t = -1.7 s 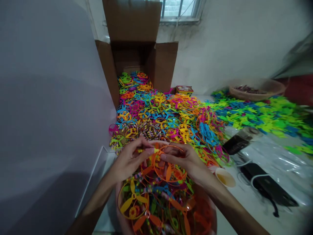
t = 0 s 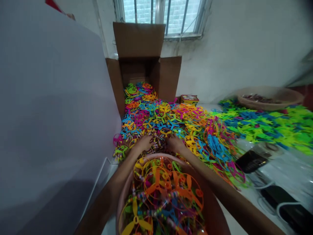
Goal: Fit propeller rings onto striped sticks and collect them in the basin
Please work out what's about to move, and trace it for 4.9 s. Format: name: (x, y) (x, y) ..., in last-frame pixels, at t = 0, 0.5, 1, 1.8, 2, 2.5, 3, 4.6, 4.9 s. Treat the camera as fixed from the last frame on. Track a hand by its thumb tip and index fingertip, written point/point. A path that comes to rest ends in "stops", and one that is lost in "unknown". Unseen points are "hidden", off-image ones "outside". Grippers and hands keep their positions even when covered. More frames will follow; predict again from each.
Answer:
blue propeller ring: hidden (168, 129) (168, 139) (166, 160) (168, 162) (170, 165) (168, 180) (145, 207) (145, 207)
striped stick: hidden (147, 132) (140, 133) (145, 144) (147, 147) (146, 153) (146, 162) hidden hidden
yellow propeller ring: hidden hidden hidden hidden hidden hidden hidden (173, 133) (171, 140)
striped stick: hidden hidden hidden hidden hidden hidden hidden (160, 133) (151, 129)
left hand: (154, 143)/(154, 141) (148, 133)/(146, 133) (142, 130)/(142, 133) (137, 129)/(133, 128) (140, 130)/(136, 130) (142, 133)/(138, 138) (140, 141)/(134, 147) (161, 134)/(160, 135) (151, 128)/(149, 134)
right hand: (166, 144)/(164, 143) (174, 125)/(173, 130) (166, 136)/(169, 132) (162, 154)/(160, 153) (160, 156)/(159, 157) (161, 164)/(157, 159) (167, 181)/(161, 169) (176, 126)/(175, 130) (171, 133)/(174, 130)

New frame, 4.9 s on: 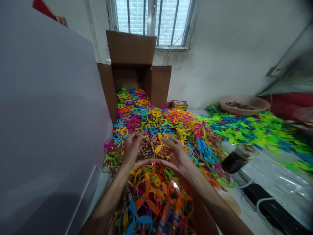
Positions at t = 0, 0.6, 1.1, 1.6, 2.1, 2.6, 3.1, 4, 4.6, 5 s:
yellow propeller ring: (162, 145) (160, 160) (162, 163) (163, 166) (161, 171) (161, 167) (167, 168) (155, 198) stops
striped stick: (143, 134) (141, 154) (140, 162) (139, 165) (139, 169) (141, 167) (146, 167) (134, 188) stops
orange propeller ring: hidden hidden hidden hidden hidden hidden hidden hidden (158, 137) (159, 148)
striped stick: hidden hidden hidden hidden hidden hidden hidden hidden (141, 133) (142, 142)
left hand: (143, 133)/(141, 139) (145, 152)/(142, 157) (144, 159)/(140, 160) (144, 162)/(140, 165) (146, 168)/(141, 172) (149, 167)/(144, 172) (152, 165)/(148, 169) (148, 142)/(151, 140) (145, 130)/(144, 133) (148, 141)/(145, 144)
right hand: (162, 138)/(165, 135) (154, 154)/(153, 152) (155, 160)/(155, 160) (155, 166)/(155, 165) (151, 169)/(151, 173) (154, 168)/(154, 171) (161, 165)/(161, 172) (161, 145)/(158, 143) (164, 129)/(163, 132) (157, 146)/(158, 142)

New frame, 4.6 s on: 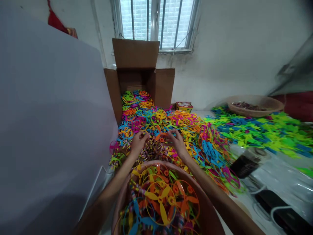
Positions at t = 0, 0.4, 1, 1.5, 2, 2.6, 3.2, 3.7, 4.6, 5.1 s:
orange propeller ring: (162, 138) (164, 149) (167, 167) (167, 169) (167, 172) (171, 175) (173, 179) (175, 175) (180, 185) (180, 189)
striped stick: (146, 134) (147, 144) (147, 152) (146, 153) (147, 157) (145, 163) (150, 169) (150, 166) (151, 173) (150, 174)
left hand: (149, 131)/(148, 135) (152, 143)/(150, 146) (150, 148)/(149, 152) (151, 150)/(147, 156) (152, 152)/(149, 159) (150, 164)/(149, 161) (154, 171)/(156, 169) (153, 162)/(152, 166) (156, 172)/(156, 175) (155, 171)/(153, 179)
right hand: (168, 131)/(167, 134) (161, 147)/(162, 144) (157, 160)/(157, 166) (156, 164)/(157, 167) (155, 166)/(156, 171) (168, 174)/(158, 166) (175, 180)/(163, 169) (166, 174)/(161, 174) (163, 180)/(165, 179) (163, 180)/(166, 187)

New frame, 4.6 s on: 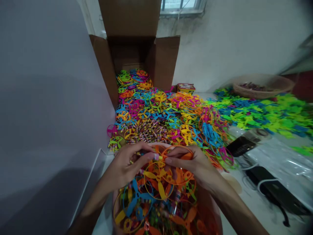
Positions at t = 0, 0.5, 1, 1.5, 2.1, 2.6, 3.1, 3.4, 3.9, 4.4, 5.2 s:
orange propeller ring: (178, 164) (178, 168) (174, 169) (180, 171) (179, 176) (175, 178) (181, 177) (185, 188) (185, 188) hidden hidden
striped stick: (149, 155) (148, 156) (147, 157) (147, 156) (145, 162) (144, 166) (148, 167) (164, 174) hidden hidden hidden
yellow propeller ring: hidden hidden hidden hidden hidden hidden hidden hidden hidden (167, 125) (155, 124)
striped stick: hidden hidden hidden hidden hidden hidden hidden hidden hidden (151, 123) (144, 120)
left hand: (155, 154)/(155, 157) (153, 153)/(152, 160) (156, 155)/(151, 163) (153, 155)/(150, 157) (154, 164)/(150, 165) (153, 168)/(150, 168) (154, 167)/(154, 167) (145, 149)/(148, 151) (154, 135)/(158, 135) (152, 123)/(152, 124) (149, 118)/(149, 123)
right hand: (162, 162)/(164, 161) (163, 162)/(166, 168) (160, 163)/(160, 167) (166, 162)/(168, 171) (164, 168)/(164, 176) (159, 173)/(161, 179) (167, 169)/(167, 180) (175, 148)/(171, 152) (172, 138)/(169, 137) (168, 121)/(172, 121) (158, 119)/(157, 122)

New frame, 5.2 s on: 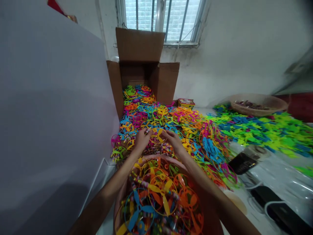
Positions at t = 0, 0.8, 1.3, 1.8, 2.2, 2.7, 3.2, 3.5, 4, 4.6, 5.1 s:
yellow propeller ring: (157, 136) (171, 147) (174, 153) (179, 157) (177, 160) (182, 170) (189, 180) (176, 172) (160, 234) stops
striped stick: (147, 132) (156, 167) (157, 171) (160, 174) (156, 177) (161, 185) (168, 191) (167, 202) hidden hidden hidden
left hand: (152, 130)/(151, 134) (159, 170)/(160, 159) (158, 175)/(159, 166) (160, 179)/(163, 170) (159, 179)/(157, 169) (160, 186)/(161, 183) (166, 193)/(170, 191) (151, 182)/(154, 186) (132, 158)/(135, 149) (134, 157)/(134, 157) (127, 143)/(129, 145)
right hand: (160, 131)/(160, 134) (170, 148)/(170, 149) (165, 158)/(161, 156) (169, 160)/(163, 157) (167, 163)/(162, 158) (170, 171)/(165, 167) (173, 179)/(167, 178) (170, 178)/(168, 169) (165, 148)/(161, 145) (143, 147)/(142, 146) (141, 144)/(141, 141)

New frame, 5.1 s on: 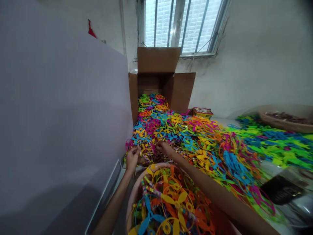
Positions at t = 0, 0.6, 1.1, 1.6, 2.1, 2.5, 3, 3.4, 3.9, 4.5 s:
magenta propeller ring: hidden (150, 150) (159, 143) (173, 176) (181, 194) (186, 201) (185, 202) (183, 204) (179, 184) (180, 194)
striped stick: (139, 153) (141, 147) (146, 133) (151, 153) (158, 166) (159, 173) (160, 178) (158, 182) (161, 204) (161, 204)
left hand: (140, 148)/(141, 150) (148, 143)/(147, 145) (147, 130)/(146, 133) (154, 152)/(151, 153) (166, 166)/(163, 166) (169, 173)/(162, 178) (169, 179)/(163, 184) (170, 184)/(167, 190) (164, 186)/(168, 186) (144, 167)/(148, 164)
right hand: (153, 151)/(154, 147) (151, 153)/(151, 149) (163, 138)/(158, 138) (170, 168)/(170, 164) (172, 181)/(175, 185) (174, 187)/(173, 197) (182, 201)/(168, 195) (178, 204)/(167, 201) (177, 204)/(174, 167) (204, 178)/(195, 170)

